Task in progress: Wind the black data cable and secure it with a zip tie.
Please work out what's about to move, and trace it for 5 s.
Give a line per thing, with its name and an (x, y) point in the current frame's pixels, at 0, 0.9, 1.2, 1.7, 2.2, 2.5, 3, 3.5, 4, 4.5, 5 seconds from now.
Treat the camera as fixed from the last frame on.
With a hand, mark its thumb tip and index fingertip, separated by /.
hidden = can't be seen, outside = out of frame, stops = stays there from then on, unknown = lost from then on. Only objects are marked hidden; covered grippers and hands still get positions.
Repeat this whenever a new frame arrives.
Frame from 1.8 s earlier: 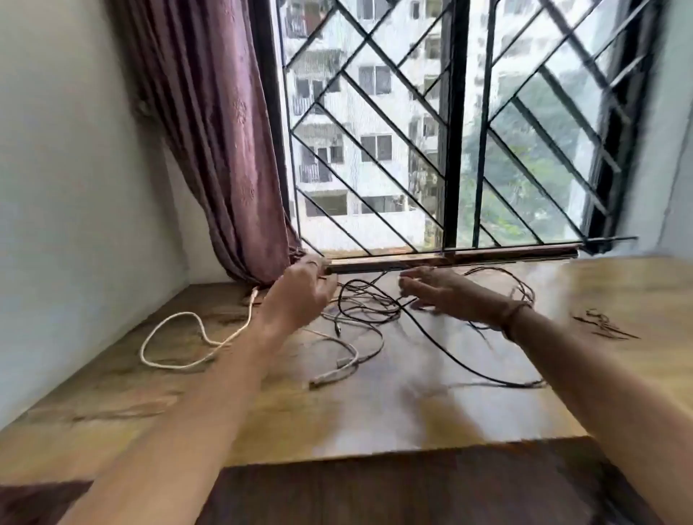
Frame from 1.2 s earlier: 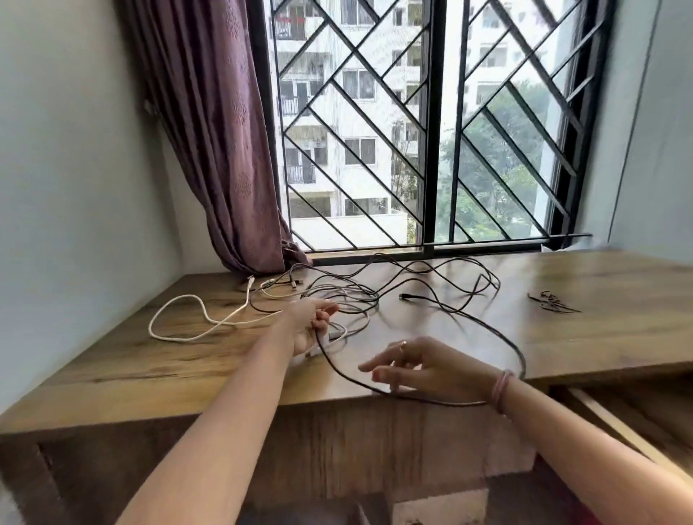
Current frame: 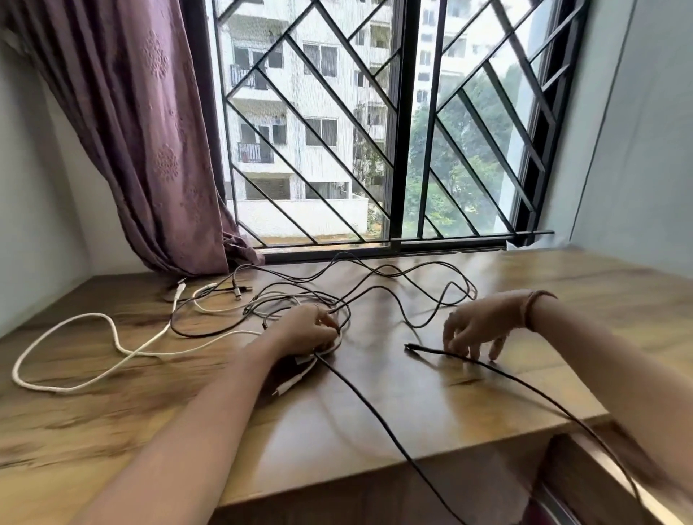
thick black data cable: (406, 455) (428, 380) (450, 359) (458, 351) (393, 365) (406, 343) (438, 306) (411, 323) (363, 330) (351, 333) (341, 357)
left hand: (331, 334)/(336, 334) (350, 331)/(359, 312) (341, 328)/(336, 284) (320, 313)/(324, 289) (325, 321)/(324, 288) (326, 319)/(325, 288) (301, 310)/(302, 300) (293, 302)/(289, 312) (296, 314)/(296, 311) (280, 315)/(283, 302) (264, 317)/(267, 292)
right hand: (448, 353)/(448, 355) (368, 304)/(364, 315) (391, 287)/(389, 295) (391, 311)/(382, 328) (319, 314)/(331, 319) (334, 299)/(327, 309) (401, 237)/(413, 244) (352, 283)/(342, 283) (303, 320)/(306, 330) (308, 300)/(301, 307) (296, 300)/(290, 312)

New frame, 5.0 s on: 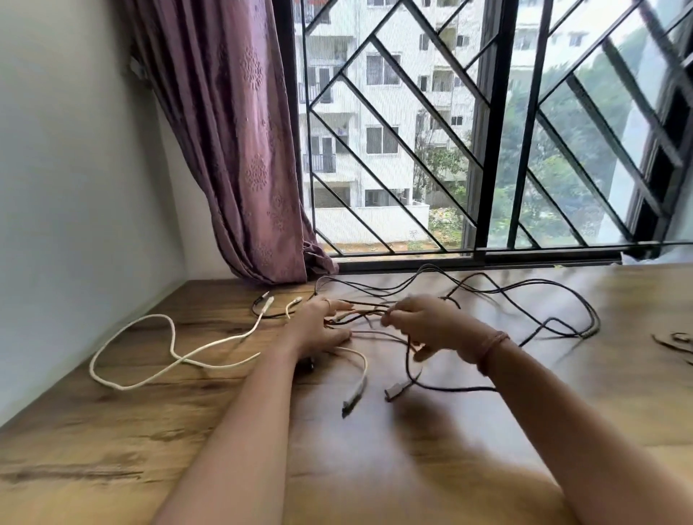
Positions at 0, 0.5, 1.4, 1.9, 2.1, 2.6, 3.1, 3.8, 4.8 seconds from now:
thick black data cable: (439, 388) (495, 297) (445, 339) (397, 305) (365, 346) (363, 317) (344, 318) (357, 328) (331, 310)
left hand: (348, 333)/(350, 305) (306, 257)/(319, 255) (328, 256)/(362, 259) (292, 241)/(331, 240) (317, 256)/(345, 255) (369, 281)/(405, 319) (354, 265)/(394, 276) (375, 287)/(394, 324) (332, 259)/(360, 274)
right hand: (389, 319)/(380, 331) (453, 239)/(417, 249) (444, 327)/(390, 283) (377, 303)/(366, 290) (361, 361)/(339, 334) (381, 296)/(382, 292) (379, 300)/(382, 329) (377, 302)/(368, 303) (353, 357)/(344, 372)

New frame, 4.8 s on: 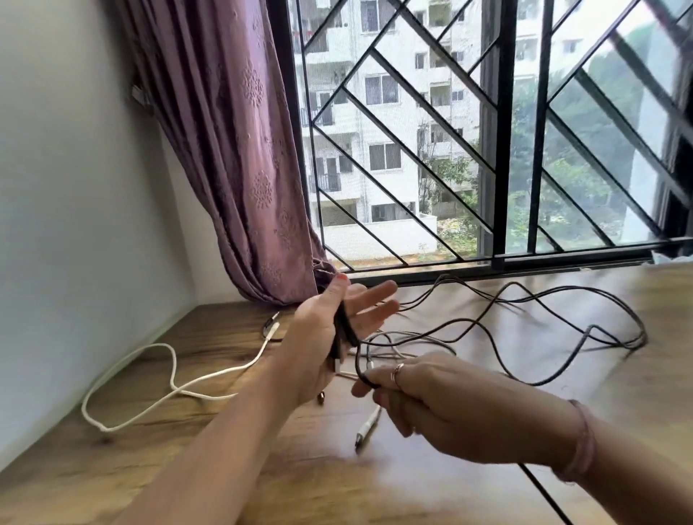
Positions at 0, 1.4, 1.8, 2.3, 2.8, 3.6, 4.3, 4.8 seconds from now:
thick black data cable: (346, 330) (353, 327) (364, 344) (381, 358) (353, 329) (381, 366) (327, 313) (387, 384)
left hand: (345, 273)/(376, 288) (347, 267)/(398, 311) (372, 277)/(395, 307) (394, 289)/(439, 361) (351, 265)/(406, 299) (395, 291)/(441, 354) (314, 256)/(361, 277) (401, 305)/(442, 355)
right hand: (376, 384)/(366, 402) (378, 391)/(356, 402) (387, 377)/(362, 392) (403, 318)/(410, 318) (398, 360)/(388, 373) (402, 323)/(410, 321) (389, 385)/(364, 378) (399, 343)/(407, 343)

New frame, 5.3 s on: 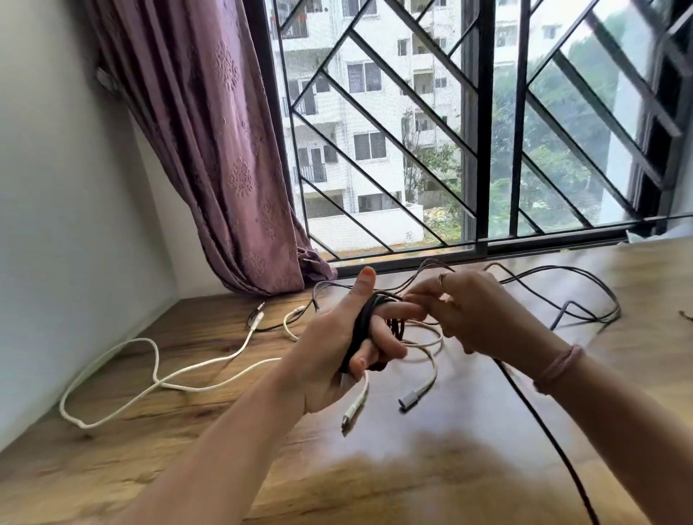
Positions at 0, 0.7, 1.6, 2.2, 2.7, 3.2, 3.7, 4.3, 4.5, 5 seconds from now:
thick black data cable: (368, 327) (351, 334) (343, 306) (375, 370) (383, 378) (386, 369) (404, 332) (402, 347) stops
left hand: (369, 269)/(424, 317) (358, 268)/(384, 307) (321, 249)/(385, 285) (392, 316)/(415, 339) (358, 292)/(414, 338) (358, 285)/(404, 346) (384, 297)/(408, 319) (391, 310)/(394, 334) (395, 313)/(396, 336) (397, 314)/(398, 337)
right hand: (409, 296)/(402, 308) (362, 364)/(356, 370) (399, 348)/(396, 364) (376, 362)/(372, 354) (375, 355)/(363, 339) (377, 345)/(368, 333) (398, 309)/(394, 298) (508, 292)/(503, 295) (647, 263)/(629, 261) outside

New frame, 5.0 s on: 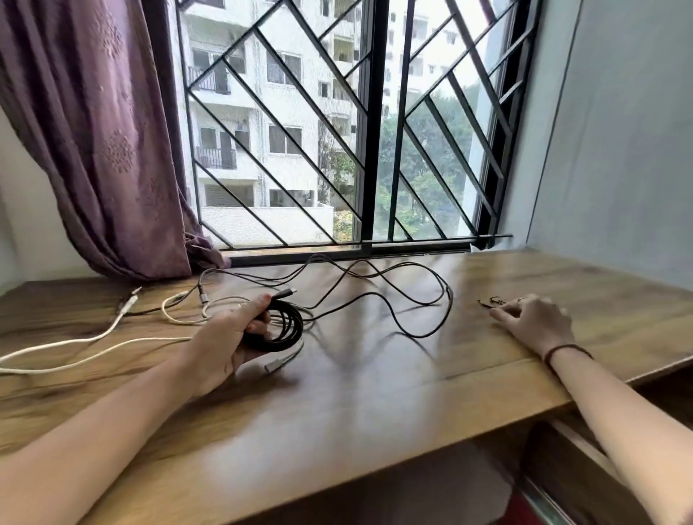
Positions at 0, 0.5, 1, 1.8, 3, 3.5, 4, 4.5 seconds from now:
thick black data cable: (274, 326) (274, 326) (274, 329) (247, 300) (238, 282) (235, 287) (245, 306) (244, 309)
small black zip tie: hidden (483, 314) (501, 305) (265, 282) (249, 274) (230, 270) (235, 272) (241, 273)
left hand: (270, 295)/(269, 314) (269, 295)/(275, 315) (271, 297)/(283, 318) (236, 269)/(235, 276) (239, 261)/(236, 263) (226, 255)/(224, 268) (241, 266)/(237, 280) (237, 267)/(246, 281)
right hand: (492, 310)/(501, 311) (487, 324)/(491, 325) (505, 306)/(508, 307) (270, 287)/(269, 286) (244, 275)/(261, 269) (257, 296)/(227, 269) (246, 279)/(238, 274) (255, 278)/(249, 275)

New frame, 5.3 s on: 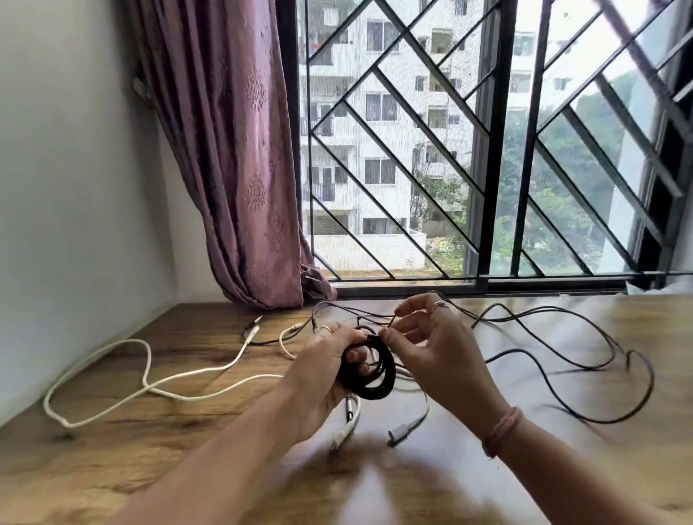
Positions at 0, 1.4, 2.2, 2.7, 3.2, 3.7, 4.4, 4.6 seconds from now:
small black zip tie: (382, 327) (378, 328) (371, 325) (361, 326) (373, 324) (369, 327) (372, 331) (372, 332)
left hand: (366, 333)/(357, 337) (366, 336)/(370, 340) (369, 333)/(371, 337) (367, 331)/(362, 327) (371, 330)/(366, 326) (369, 321)/(365, 323) (370, 325)/(371, 329) (368, 326)/(369, 330)
right hand: (381, 329)/(396, 316) (376, 338)/(380, 328) (376, 336)/(376, 322) (369, 337)/(361, 322) (378, 334)/(373, 321) (377, 330)/(371, 324) (376, 332)/(377, 334) (375, 332)/(376, 335)

